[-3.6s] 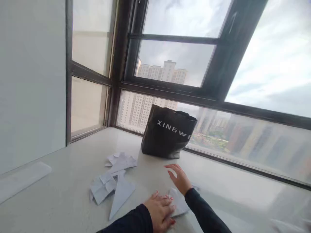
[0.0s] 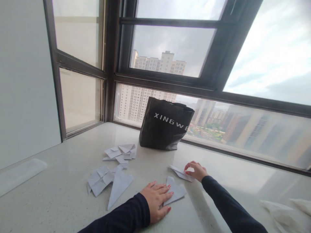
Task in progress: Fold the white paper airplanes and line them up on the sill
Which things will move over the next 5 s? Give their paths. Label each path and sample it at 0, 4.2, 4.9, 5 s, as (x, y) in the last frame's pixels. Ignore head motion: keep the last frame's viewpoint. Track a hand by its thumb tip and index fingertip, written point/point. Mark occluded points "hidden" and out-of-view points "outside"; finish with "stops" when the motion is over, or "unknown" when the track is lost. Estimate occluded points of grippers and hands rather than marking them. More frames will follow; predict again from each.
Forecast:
narrow white paper airplane: (126, 149) (138, 148) (183, 174) (184, 175)
right hand: (187, 173)/(185, 172) (148, 150)/(149, 151) (193, 172)/(198, 172) (193, 174)/(198, 173)

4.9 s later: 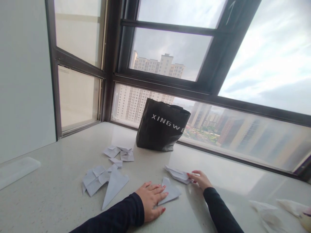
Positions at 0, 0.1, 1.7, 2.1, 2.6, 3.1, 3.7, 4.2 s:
wide triangular paper airplane: (115, 186) (115, 186) (115, 186) (115, 186) (114, 184) (139, 178) (186, 187) (162, 211)
triangular paper airplane: (172, 194) (172, 194) (172, 194) (172, 194) (172, 194) (174, 201) (177, 212) (178, 227)
right hand: (187, 172)/(192, 173) (187, 174)/(192, 174) (177, 178)/(176, 167) (178, 173)/(177, 163) (116, 187)/(122, 173) (142, 173)/(147, 163) (192, 182)/(193, 182) (170, 199)/(172, 200)

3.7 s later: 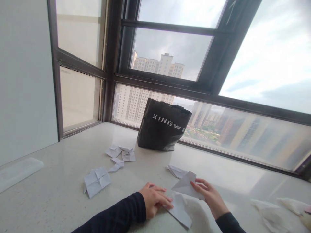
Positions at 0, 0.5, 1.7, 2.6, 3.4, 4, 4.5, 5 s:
wide triangular paper airplane: (188, 186) (165, 210) (173, 213) (186, 187) (182, 187) (184, 190) (186, 194) (186, 194)
triangular paper airplane: (180, 211) (181, 225) (181, 225) (187, 191) (183, 190) hidden hidden hidden
square white origami piece: (97, 181) (97, 181) (97, 181) (97, 181) (97, 181) (97, 181) (96, 182) (143, 166)
left hand: (160, 206)/(173, 209) (160, 186)/(163, 178) (154, 178)/(158, 175) (153, 179)/(157, 176) (153, 181)/(158, 178) (159, 192)/(163, 193) (156, 195)/(163, 198) (157, 197)/(162, 202)
right hand: (193, 181)/(194, 181) (172, 198)/(174, 199) (174, 200)/(175, 194) (185, 185)/(184, 181) (178, 190)/(175, 182) (151, 174)/(149, 170) (99, 183)/(103, 166) (145, 168)/(145, 163)

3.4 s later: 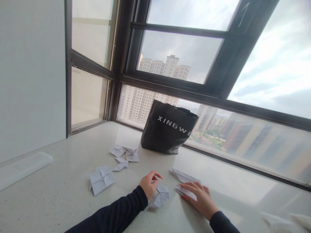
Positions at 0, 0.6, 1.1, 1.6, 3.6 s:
wide triangular paper airplane: (187, 192) (190, 196) (192, 200) stops
square white origami piece: (102, 180) (102, 180) (101, 180) (148, 168) hidden
small folded white paper: (118, 151) (118, 151) (118, 151) (118, 151) (145, 159)
left hand: (156, 183)/(161, 181) (163, 195)/(167, 197) (160, 198)/(166, 202) (161, 201)/(166, 206) (166, 201)/(167, 202)
right hand: (182, 195)/(179, 187) (155, 176)/(153, 172) (103, 182)/(107, 165) (150, 170)/(150, 165) (149, 161)/(145, 160)

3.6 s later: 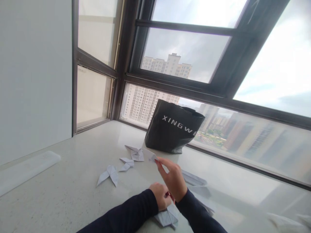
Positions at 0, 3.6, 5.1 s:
wide triangular paper airplane: (206, 206) (166, 168) (188, 192)
right hand: (158, 161)/(153, 160) (168, 165)/(167, 160) (195, 201)/(205, 184)

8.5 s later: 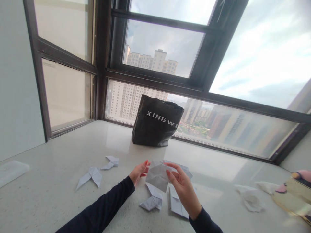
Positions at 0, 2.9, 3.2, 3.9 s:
creased white origami piece: (158, 175) (181, 202) stops
angular white origami piece: (110, 162) (182, 177) (174, 189) (154, 217)
left hand: (150, 162)/(156, 167) (155, 186)/(158, 188) (157, 194)/(161, 194) (159, 187)/(162, 188)
right hand: (169, 173)/(165, 167) (184, 187)/(184, 187) unknown

